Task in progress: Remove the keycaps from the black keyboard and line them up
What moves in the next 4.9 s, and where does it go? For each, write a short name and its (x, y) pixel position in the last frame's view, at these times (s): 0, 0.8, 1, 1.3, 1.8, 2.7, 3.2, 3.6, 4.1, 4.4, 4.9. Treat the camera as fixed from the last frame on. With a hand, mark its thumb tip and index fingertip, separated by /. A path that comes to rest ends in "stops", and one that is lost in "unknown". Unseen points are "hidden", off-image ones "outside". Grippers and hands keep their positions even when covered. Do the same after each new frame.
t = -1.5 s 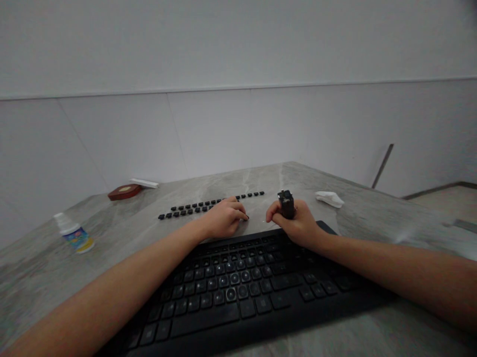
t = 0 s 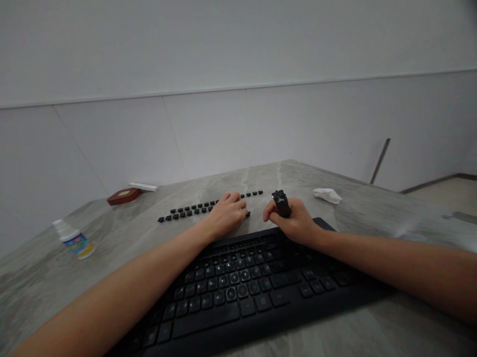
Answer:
black keycap puller tool: (282, 204) (280, 205) (280, 205) (280, 205) (278, 205) (277, 206) (278, 249) (273, 253) (307, 284) (302, 277) (298, 286)
small black keycap: (247, 214) (248, 208) (245, 205) (244, 202) stops
left hand: (247, 216)/(242, 217) (236, 220)/(254, 195) (238, 218)/(248, 188) (238, 217)/(247, 188) (239, 216)/(246, 188) (237, 214)/(244, 187) (257, 234)/(259, 238) (256, 236)/(258, 239) (256, 242)/(266, 235) (263, 250)/(269, 249) (266, 249)/(265, 253)
right hand: (272, 215)/(265, 222) (272, 215)/(264, 223) (272, 215)/(265, 223) (272, 215)/(264, 223) (271, 216)/(264, 224) (271, 216)/(264, 224) (276, 242)/(267, 247) (275, 247)/(264, 250) (285, 249)/(276, 252) (278, 248)/(270, 247) (281, 255)/(280, 259)

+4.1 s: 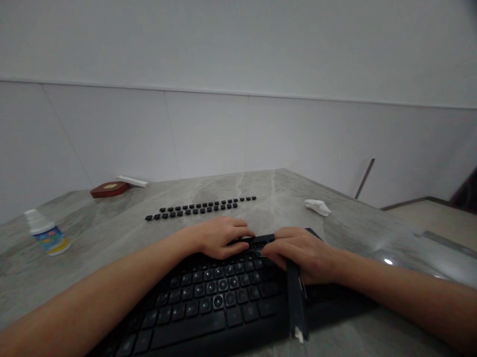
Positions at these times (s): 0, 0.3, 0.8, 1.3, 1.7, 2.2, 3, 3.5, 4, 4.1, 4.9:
black keycap puller tool: (295, 295) (290, 287) (286, 296) (278, 264) (265, 235) (267, 236) (272, 238) (269, 257) (268, 274) (269, 278) (273, 220)
left hand: (247, 248)/(257, 241) (254, 257)/(259, 256) (257, 256)/(256, 260) (253, 249)/(254, 253) (253, 245)/(247, 247) (251, 250)/(256, 253) (263, 260)/(263, 267) (258, 259)/(273, 270) (263, 261)/(272, 271) (263, 261)/(273, 271) (263, 259)/(272, 265)
right hand: (276, 258)/(266, 259) (269, 256)/(260, 255) (271, 263)/(269, 267) (270, 256)/(262, 259) (266, 250)/(272, 251) (271, 249)/(272, 254) (271, 248)/(273, 259) (273, 255)/(272, 264) (276, 266)/(270, 270) (277, 267)/(272, 272) (271, 243)/(266, 249)

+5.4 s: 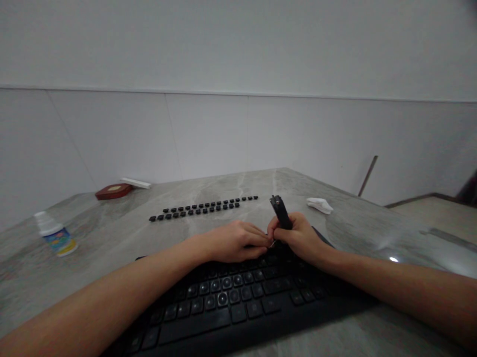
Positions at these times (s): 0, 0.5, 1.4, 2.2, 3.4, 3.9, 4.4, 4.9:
black keycap puller tool: (282, 213) (289, 206) (293, 205) (290, 207) (248, 212) (253, 198) (251, 209) (250, 205)
wide black keycap: hidden (265, 237) (256, 227) (251, 230) hidden (249, 208) stops
left hand: (266, 251)/(276, 256) (258, 238)/(267, 238) (255, 221)/(252, 239) (244, 231)/(252, 233) (215, 210)/(224, 212) stops
right hand: (275, 235)/(271, 241) (273, 224)/(271, 227) (275, 223)/(271, 226) (274, 224)/(270, 229) (249, 220)/(253, 221) (252, 204)/(254, 208) (258, 212)/(245, 209) (257, 209)/(246, 206)

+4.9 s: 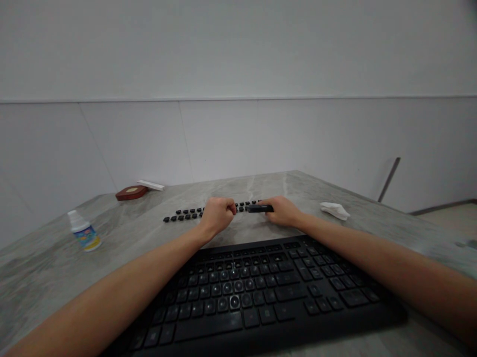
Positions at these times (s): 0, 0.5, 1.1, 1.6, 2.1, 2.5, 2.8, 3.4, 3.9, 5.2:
black keycap puller tool: (261, 208) (262, 201) (262, 203) (262, 204) (285, 184) (326, 253) (309, 254) (310, 223) (291, 239) (302, 306)
black keyboard: (250, 296) (250, 296) (250, 296) (250, 296) (250, 296) (250, 296) (250, 296) (251, 291) (219, 298) (224, 302)
left hand: (226, 211)/(236, 215) (226, 211)/(236, 215) (226, 211)/(236, 215) (226, 211)/(236, 215) (234, 222)/(243, 231) (237, 228)/(251, 237) (250, 243)/(266, 244) (250, 326)/(269, 260) (248, 273)/(253, 253) (257, 268)/(261, 258)
right hand: (268, 213)/(257, 209) (269, 212)/(251, 205) (268, 214)/(252, 207) (269, 213)/(253, 208) (268, 191)/(263, 199) (294, 240)/(299, 254) (295, 247)/(307, 255) (312, 229)/(325, 238) (291, 243)/(300, 252) (286, 294)/(285, 280)

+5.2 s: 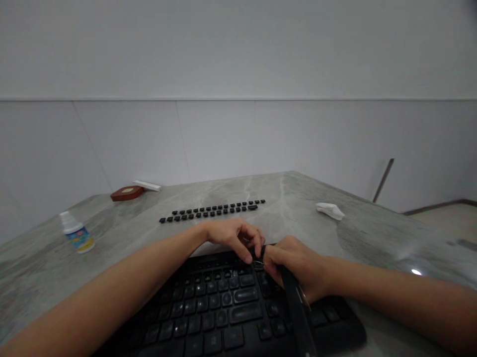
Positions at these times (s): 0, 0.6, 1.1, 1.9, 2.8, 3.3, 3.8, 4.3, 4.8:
black keycap puller tool: (296, 306) (298, 312) (297, 313) (280, 283) (273, 283) (269, 239) (270, 256) (274, 286) (275, 292)
left hand: (252, 269)/(256, 259) (253, 272)/(253, 263) (254, 271)/(254, 263) (255, 266)/(259, 262) (261, 262)/(263, 259) (260, 261)/(263, 254) (263, 274)/(262, 268) (263, 271)/(266, 266) (263, 271)/(267, 267)
right hand: (281, 295)/(280, 281) (281, 295)/(280, 285) (282, 293)/(284, 285) (275, 275)/(273, 271) (277, 276)/(272, 271) (259, 255)/(263, 257) (263, 258)/(269, 263) (276, 274)/(270, 273) (278, 278)/(273, 276)

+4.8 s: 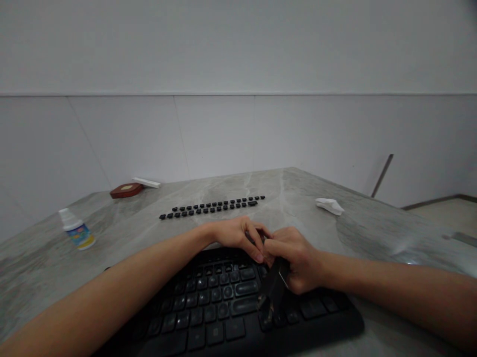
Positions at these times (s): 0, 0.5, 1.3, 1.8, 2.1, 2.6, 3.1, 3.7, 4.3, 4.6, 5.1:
black keycap puller tool: (275, 285) (274, 267) (268, 227) (281, 281) (280, 274) (310, 239) (307, 205) (275, 203) (275, 204) (273, 203) (266, 192)
small black keycap: hidden hidden hidden hidden hidden (271, 245) (260, 215) (261, 217) (263, 218) (262, 218) (266, 204)
left hand: (263, 265)/(268, 261) (264, 264)/(265, 260) (264, 262)/(263, 260) (262, 265)/(268, 262) (262, 262)/(266, 262) (263, 252)/(267, 249) (262, 218)/(262, 218) (256, 223)/(262, 220) (259, 223)/(263, 219) (261, 224)/(263, 217) (247, 223)/(249, 226)
right hand: (278, 271)/(273, 270) (271, 260)/(273, 262) (261, 247)/(265, 249) (277, 267)/(278, 267) (272, 261)/(278, 261) (272, 230)/(286, 240) (279, 206)/(278, 209) (262, 217)/(268, 223) (264, 218)/(267, 221) (264, 218)/(269, 221) (265, 204)/(273, 203)

